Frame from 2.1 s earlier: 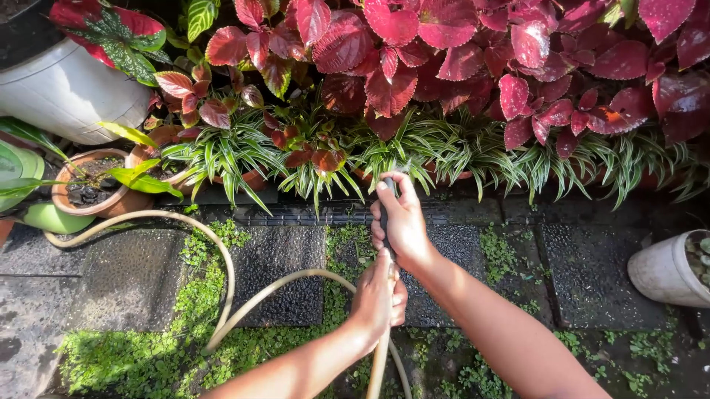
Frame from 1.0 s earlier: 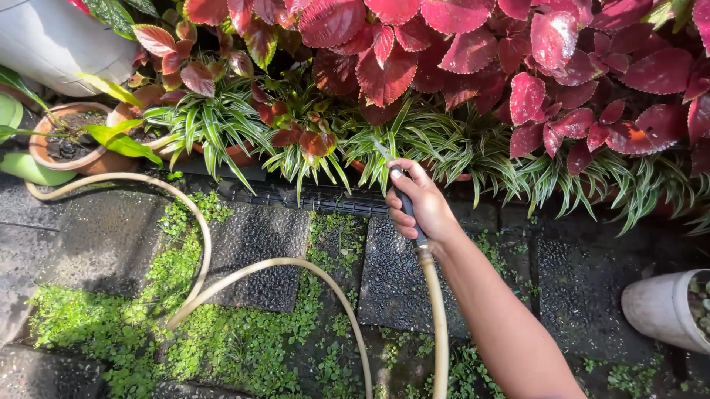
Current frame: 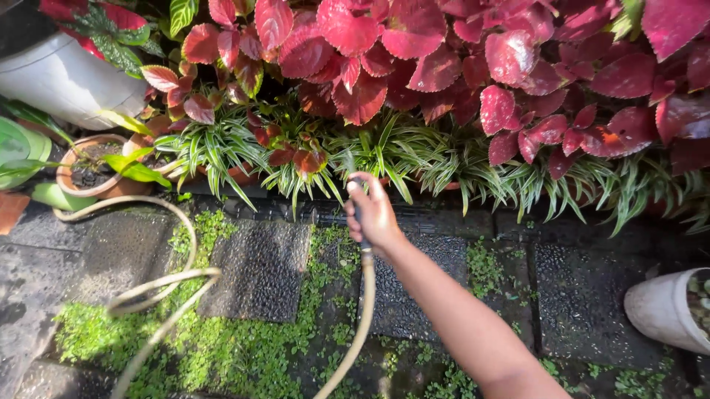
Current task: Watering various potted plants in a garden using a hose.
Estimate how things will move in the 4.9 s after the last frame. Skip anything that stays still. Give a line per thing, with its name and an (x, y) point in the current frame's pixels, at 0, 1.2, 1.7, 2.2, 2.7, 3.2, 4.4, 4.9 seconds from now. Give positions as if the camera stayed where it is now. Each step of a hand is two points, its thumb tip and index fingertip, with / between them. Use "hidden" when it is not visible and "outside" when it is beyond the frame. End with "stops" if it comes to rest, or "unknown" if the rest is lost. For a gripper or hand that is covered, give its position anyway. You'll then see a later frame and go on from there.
beige garden hose with black nozzle: (366, 250) (374, 249) (371, 263) (378, 266) (390, 277) (407, 288) (410, 277) (403, 272)
left hand: (242, 381)/(236, 390) (367, 223)/(383, 246) (368, 242)/(380, 254) (379, 253)/(382, 252) (391, 263)/(395, 265) (405, 281)/(414, 285) (408, 284)/(412, 290) (401, 282)/(410, 280)
right hand: (355, 185)/(351, 177) (376, 185)/(376, 174) (373, 191)/(373, 182) (363, 193)/(362, 183) (386, 199)/(386, 189) (410, 205)/(411, 193) (410, 194)/(411, 187) (408, 193)/(408, 183)

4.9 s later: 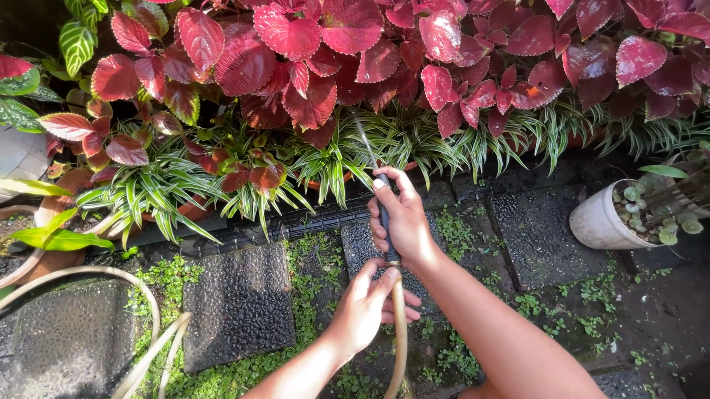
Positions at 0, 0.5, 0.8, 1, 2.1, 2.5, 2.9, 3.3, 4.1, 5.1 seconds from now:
beige garden hose with black nozzle: (393, 262) (394, 262) (392, 264) (393, 263) (397, 249) (394, 251) (393, 252) (393, 250) (394, 256) (423, 282)
left hand: (394, 271)/(399, 267) (394, 270)/(398, 267) (393, 271)/(395, 273) (395, 271)/(397, 273) (400, 263)/(408, 259) (396, 265)/(403, 258) (396, 263)/(401, 260) (394, 264)/(402, 261) (394, 264)/(402, 257) (418, 283)/(419, 283)
right hand: (375, 185)/(372, 176) (376, 184)/(373, 174) (370, 187)/(367, 175) (370, 187)/(367, 175) (379, 166)/(375, 158) (370, 168)/(365, 160) (372, 167)/(368, 159) (373, 170)/(370, 160) (375, 173)/(371, 161) (415, 194)/(410, 182)

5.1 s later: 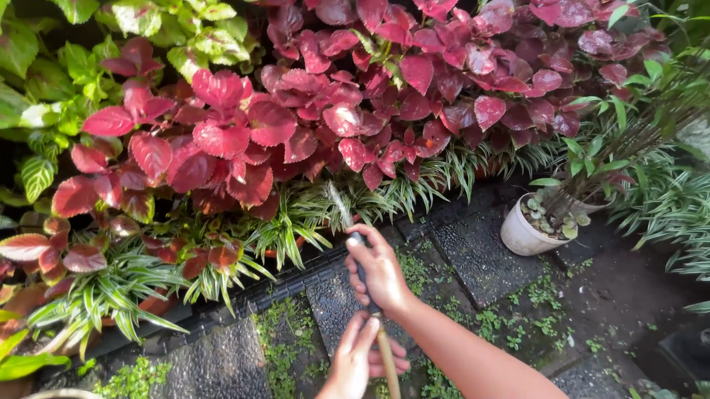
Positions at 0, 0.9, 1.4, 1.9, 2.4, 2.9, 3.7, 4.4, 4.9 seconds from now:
beige garden hose with black nozzle: (376, 317) (376, 335) (376, 336) (385, 335) (389, 338) (388, 339) (385, 337) (382, 334) (382, 330)
left hand: (375, 320)/(378, 321) (375, 333)/(387, 335) (375, 332)/(387, 338) (381, 328)/(394, 335) (385, 332)/(398, 342) (384, 333)/(395, 344) (382, 332)/(393, 340) stops
right hand: (349, 242)/(345, 234) (344, 262)/(341, 251) (345, 262)/(343, 253) (359, 259)/(356, 251) (355, 268)/(351, 259) (355, 270)/(351, 259) (361, 259)/(359, 250) (359, 262)/(353, 255) (363, 258)/(358, 252)

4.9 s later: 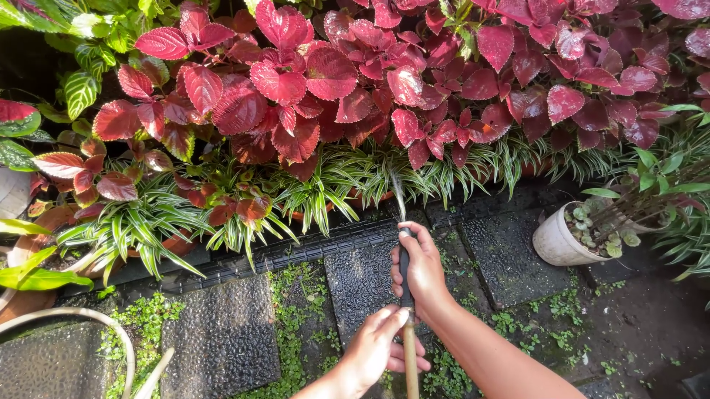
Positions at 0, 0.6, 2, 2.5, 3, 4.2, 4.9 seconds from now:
beige garden hose with black nozzle: (408, 311) (411, 311) (352, 321) (311, 325) (259, 329) (224, 281) (220, 280)
left hand: (402, 311)/(414, 322) (416, 318)/(418, 322) (366, 321)/(368, 322) (334, 332)/(326, 334) (274, 335)/(275, 339) (223, 281)/(242, 296) (207, 278)/(231, 294)
right hand: (401, 234)/(396, 228) (393, 235)/(388, 229) (315, 247)/(308, 241) (279, 252)/(275, 244) (229, 251)/(228, 242) (198, 219)/(198, 216) (203, 217)/(203, 213)

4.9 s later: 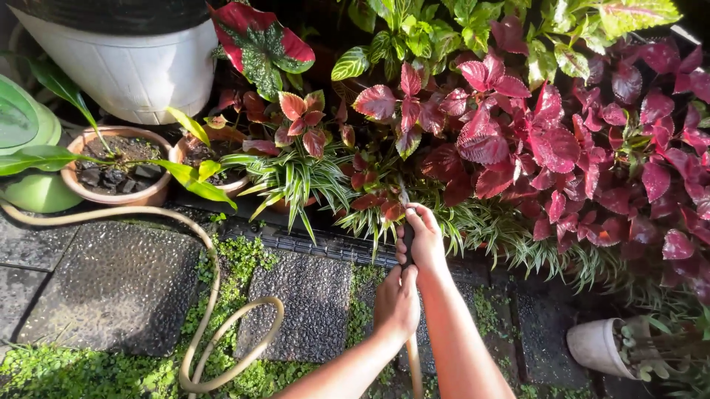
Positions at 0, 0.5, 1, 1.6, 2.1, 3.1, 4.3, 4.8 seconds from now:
beige garden hose with black nozzle: (408, 272) (408, 274) (412, 280) (409, 278) (412, 276) (417, 283) (433, 277) (431, 248)
left hand: (409, 267)/(418, 288) (407, 272)/(413, 295) (413, 277)/(417, 300) (410, 277)/(413, 300) (412, 276)/(419, 298) (420, 281)/(419, 305) (437, 287)/(441, 302) (435, 291)/(440, 304)
right hand: (408, 212)/(405, 207) (410, 216)/(407, 210) (418, 217)/(417, 209) (413, 216)/(410, 209) (414, 215)/(412, 208) (410, 220)/(405, 212) (428, 189)/(423, 177) (423, 153)/(418, 146)

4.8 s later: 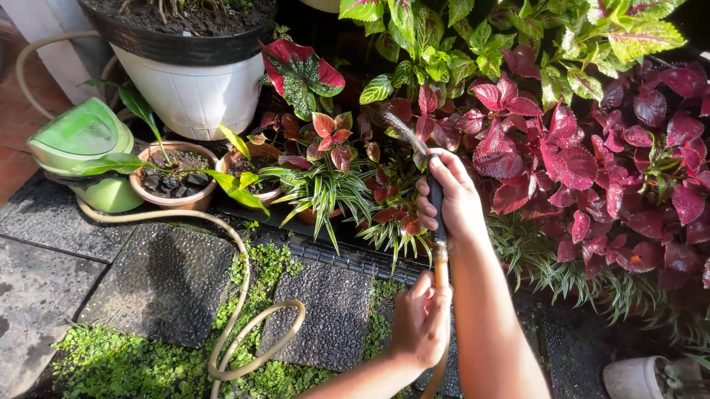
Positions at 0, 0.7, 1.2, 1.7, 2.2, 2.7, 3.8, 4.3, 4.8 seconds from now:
beige garden hose with black nozzle: (440, 248) (458, 238) (465, 248) (465, 253) (462, 271) (479, 303) (492, 345) (494, 347) (495, 358)
left hand: (443, 290)/(449, 304) (463, 299)/(466, 305) (475, 311)/(477, 311) (469, 310)/(471, 316) (469, 317)/(469, 325) (484, 328)/(477, 347) (508, 364)/(505, 367) unknown
right hand: (433, 162)/(429, 156) (453, 152)/(448, 143) (459, 162)/(454, 153) (462, 166)/(458, 157) (453, 184)/(445, 173) (475, 221)/(469, 208) (483, 308)/(478, 297) (483, 308)/(474, 300) (473, 305)/(463, 296)

